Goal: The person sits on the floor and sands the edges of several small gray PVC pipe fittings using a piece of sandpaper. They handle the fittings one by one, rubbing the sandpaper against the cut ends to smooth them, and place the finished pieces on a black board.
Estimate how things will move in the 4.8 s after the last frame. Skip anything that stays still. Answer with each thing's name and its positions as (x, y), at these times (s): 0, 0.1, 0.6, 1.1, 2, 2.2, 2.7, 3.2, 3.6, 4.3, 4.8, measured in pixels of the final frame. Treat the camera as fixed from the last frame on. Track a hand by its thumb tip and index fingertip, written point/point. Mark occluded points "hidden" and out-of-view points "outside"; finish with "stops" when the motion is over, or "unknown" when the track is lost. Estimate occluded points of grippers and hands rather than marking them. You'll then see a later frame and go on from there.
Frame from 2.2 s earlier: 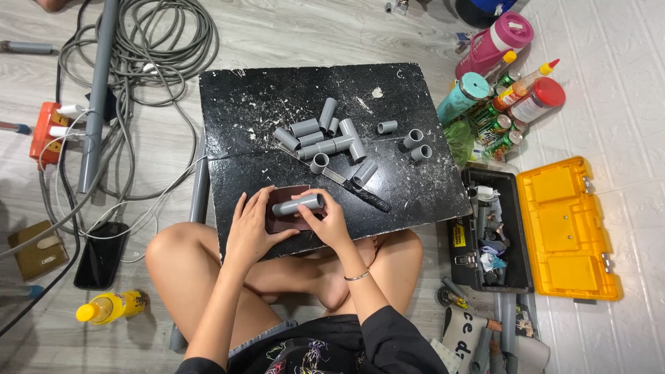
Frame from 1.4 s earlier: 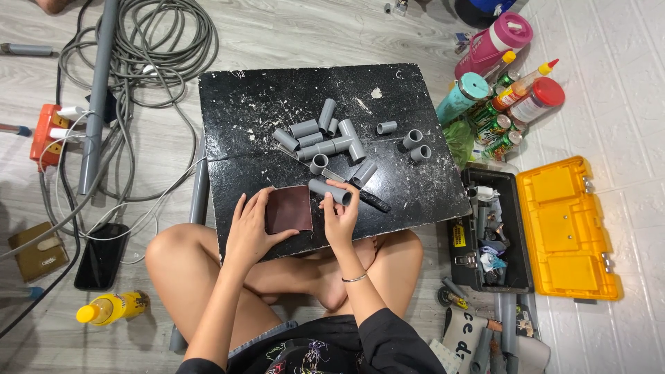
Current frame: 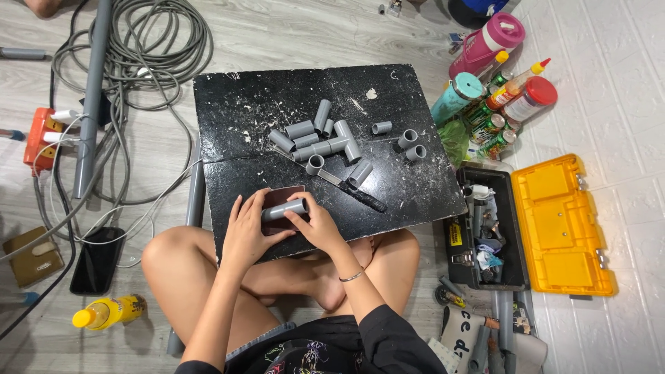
short gray PVC pipe: (284, 210) (285, 211) (304, 199) (331, 189) (298, 202) (298, 210) (300, 210) (315, 203) (313, 206) (316, 201) (334, 214)
reddish-brown sandpaper: (284, 206) (283, 205) (285, 211) (284, 210) (278, 212) (280, 213) (282, 213) (286, 218) (278, 215) (263, 206) (265, 211)
left hand: (293, 235)/(263, 187) (293, 235)/(263, 187) (296, 235)/(264, 186) (295, 234)/(263, 187) (286, 235)/(260, 190) (289, 235)/(262, 191) (294, 238)/(262, 190) (295, 244)/(264, 195) (287, 237)/(257, 194) (251, 217)/(247, 195) (248, 219)/(245, 212)
right hand: (287, 214)/(291, 201) (287, 214)/(292, 201) (306, 198)/(312, 189) (332, 190)/(339, 185) (291, 216)/(306, 189) (291, 220)/(304, 196) (294, 214)/(305, 195) (319, 201)/(329, 190) (319, 207)/(328, 197) (313, 207)/(326, 192) (324, 206)/(329, 200)

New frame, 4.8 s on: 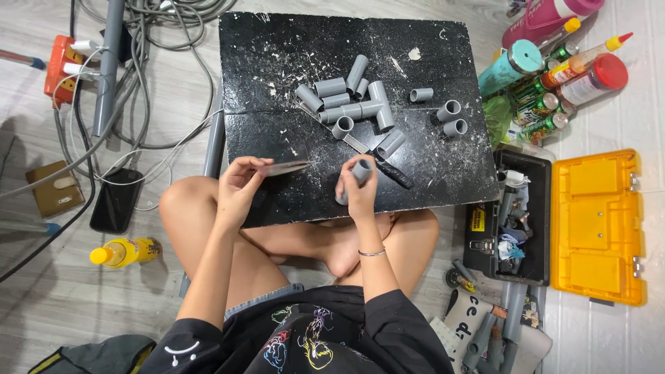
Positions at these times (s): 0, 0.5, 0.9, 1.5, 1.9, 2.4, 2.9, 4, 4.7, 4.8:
short gray PVC pipe: (354, 179) (345, 180) (342, 181) (333, 172) (360, 218) (377, 248) (389, 183) (385, 156) (387, 167) (390, 167)
reddish-brown sandpaper: (284, 167) (305, 173) (318, 163) (301, 153) (351, 197) (366, 232) (394, 155) (383, 142) (390, 149) (392, 152)
black board table: (354, 113) (354, 113) (354, 113) (354, 113) (354, 113) (354, 113) (365, 127) (371, 86) (379, 94) (372, 90)
left hand: (265, 173)/(263, 166) (287, 191)/(293, 180) (309, 191)/(314, 168) (284, 178)/(284, 158) (337, 235)/(353, 212) (346, 273)/(368, 255) (257, 178)/(226, 158) (237, 127)/(228, 104) (249, 125)/(236, 104) (224, 130)/(235, 116)
right hand: (345, 169)/(350, 163) (325, 178)/(329, 153) (319, 183)/(329, 154) (303, 182)/(324, 142) (320, 229)/(348, 173) (335, 264)/(356, 215) (380, 164)/(395, 150) (370, 137)/(398, 128) (374, 138)/(402, 131) (379, 145)/(404, 137)

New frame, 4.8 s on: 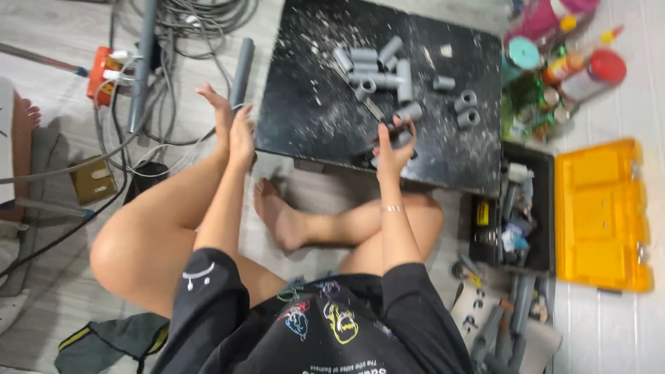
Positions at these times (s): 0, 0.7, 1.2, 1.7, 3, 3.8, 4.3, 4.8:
short gray PVC pipe: (395, 145) (386, 132) (384, 126) (387, 123) (297, 115) (181, 124) (52, 190) (68, 218)
reddish-brown sandpaper: (396, 129) (387, 109) (383, 104) (385, 100) (355, 117) stops
white charging cable: (179, 161) (195, 156) (198, 157) (202, 152) (143, 92) (166, 155) (80, 230) (108, 249)
gray and yellow cloth: (109, 343) (109, 343) (109, 343) (109, 343) (109, 343) (109, 343) (127, 338) (109, 312)
left hand: (240, 116)/(251, 105) (218, 148)/(214, 145) (218, 136)/(215, 136) (219, 131)/(213, 134) (141, 99)/(143, 93) (188, 169)/(139, 124) (108, 331)/(65, 366) (92, 319)/(69, 304)
right hand: (384, 123)/(407, 118) (380, 108)/(399, 100) (382, 103)/(392, 94) (386, 96)/(393, 95) (274, 110)/(266, 111) (166, 130)/(162, 125) (31, 216)/(35, 197) (64, 258)/(56, 220)

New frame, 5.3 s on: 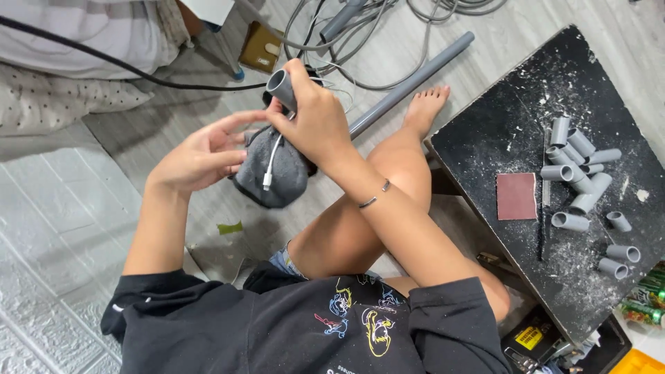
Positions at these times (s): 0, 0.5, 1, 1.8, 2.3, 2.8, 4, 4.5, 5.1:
short gray PVC pipe: (283, 89) (269, 90) (274, 79) (402, 37) (584, 132) (488, 286) (514, 264) (502, 265) (503, 276)
black board table: (566, 182) (566, 182) (566, 182) (566, 182) (566, 182) (551, 183) (547, 182) (557, 182) (556, 186)
white charging cable: (283, 130) (278, 125) (282, 117) (373, 81) (379, 84) stops
gray and yellow cloth: (270, 168) (275, 177) (279, 169) (193, 182) (239, 161) stops
left hand: (244, 159)/(265, 115) (274, 157)/(285, 140) (261, 176)/(279, 145) (186, 172)/(181, 170) (363, 298)/(382, 302) outside (437, 177)/(466, 153) (455, 165)/(494, 162) (458, 169)/(481, 169)
right hand: (280, 105)/(285, 75) (266, 101)/(270, 73) (274, 91)/(282, 55) (394, 41)/(403, 34) (560, 123)/(580, 120) (515, 277)/(504, 273) (537, 260)/(524, 260) (525, 254)/(512, 260) (525, 265)/(511, 271)

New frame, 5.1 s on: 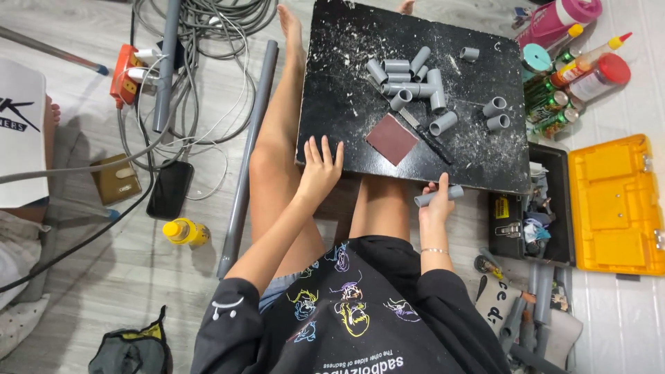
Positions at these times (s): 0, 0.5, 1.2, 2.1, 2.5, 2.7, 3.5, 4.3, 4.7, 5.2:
short gray PVC pipe: (439, 195) (434, 251) (433, 260) (432, 263) (495, 282) (494, 249) (447, 227) (444, 227) (442, 227) (431, 225)
black board table: (414, 96) (417, 142) (413, 152) (412, 152) (412, 152) (413, 160) stops
left hand: (328, 158)/(343, 144) (320, 204)/(337, 190) (310, 222)/(328, 205) (311, 225)/(326, 207) (312, 234)/(325, 208) (347, 229)/(343, 186) (365, 216)/(360, 179) (364, 213)/(360, 181) (363, 213)/(360, 185) (361, 212)/(359, 191)
right hand: (445, 175)/(442, 185) (442, 226)/(439, 236) (437, 235)/(432, 244) (440, 238)/(439, 248) (516, 258)/(503, 261) (506, 223)/(490, 233) (438, 209)/(437, 222) (441, 213)/(436, 226) (439, 213)/(435, 226) (432, 210)/(429, 227)

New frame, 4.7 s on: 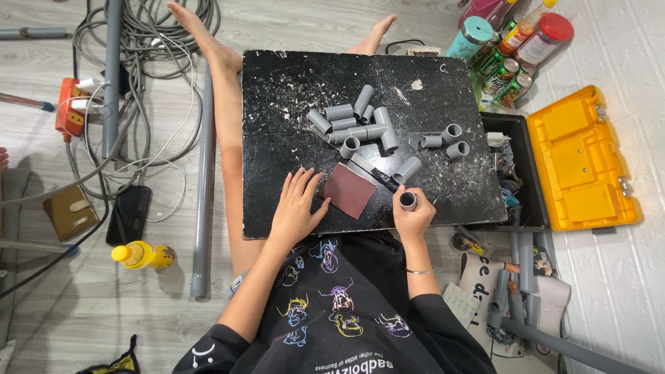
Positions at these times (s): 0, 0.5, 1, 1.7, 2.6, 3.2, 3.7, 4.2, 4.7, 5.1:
short gray PVC pipe: (408, 201) (396, 200) (394, 201) (393, 202) (405, 202) (367, 198) (347, 195) (331, 195) (338, 195) (366, 194)
reddish-brown sandpaper: (348, 190) (348, 190) (348, 190) (348, 190) (348, 190) (323, 205) (323, 203) (320, 204) (318, 196) (314, 174)
left hand: (329, 201)/(321, 174) (328, 200)/(322, 181) (327, 201)/(321, 181) (327, 202)/(321, 182) (325, 203)/(324, 189) (304, 194)/(311, 177) (336, 230)/(310, 186) (332, 229)/(303, 185) (311, 214)/(299, 199) (302, 184)/(301, 169)
right hand: (403, 187)/(401, 201) (395, 186)/(395, 202) (393, 187)/(395, 202) (392, 188)/(393, 203) (397, 189)/(402, 190) (367, 207)/(373, 183) (344, 201)/(350, 181) (324, 205)/(325, 187) (327, 202)/(332, 187) (353, 195)/(357, 191)

